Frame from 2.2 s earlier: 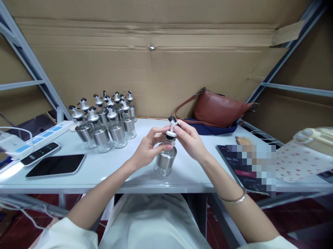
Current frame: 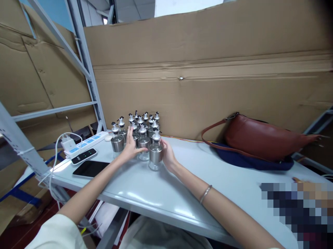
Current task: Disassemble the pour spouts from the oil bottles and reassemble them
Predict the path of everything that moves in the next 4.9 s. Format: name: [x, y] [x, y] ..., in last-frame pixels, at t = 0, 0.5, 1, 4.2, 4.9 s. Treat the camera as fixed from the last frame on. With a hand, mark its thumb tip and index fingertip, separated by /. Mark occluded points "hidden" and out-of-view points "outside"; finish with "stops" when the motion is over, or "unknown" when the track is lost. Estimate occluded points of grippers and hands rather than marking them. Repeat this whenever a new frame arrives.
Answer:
black and silver pour spout: [162, 139] [157, 135] [157, 135] [147, 132] [152, 132]
glass oil bottle with steel sleeve: [161, 161] [156, 155] [156, 155] [146, 149] [151, 149]
steel-sleeved oil bottle with spout: [118, 143] [118, 143] [118, 143] [121, 144] [125, 144]
steel-sleeved oil bottle with spout: [135, 141] [134, 139] [136, 140] [134, 150] [137, 150]
left hand: [147, 148]/[133, 127] [144, 143]/[136, 129] [144, 144]/[140, 133] [136, 158]/[117, 134] [136, 153]/[121, 135]

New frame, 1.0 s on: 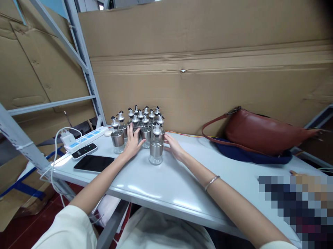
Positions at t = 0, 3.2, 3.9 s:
black and silver pour spout: [157, 129] [147, 127] [152, 126]
glass oil bottle with steel sleeve: [157, 149] [147, 144] [152, 143]
steel-sleeved oil bottle with spout: [118, 139] [124, 140] [127, 139]
steel-sleeved oil bottle with spout: [136, 134] [134, 144] [138, 144]
left hand: [144, 138]/[140, 128] [136, 152]/[116, 129] [137, 147]/[121, 130]
right hand: [164, 134]/[161, 133] [135, 146]/[153, 124] [146, 139]/[159, 126]

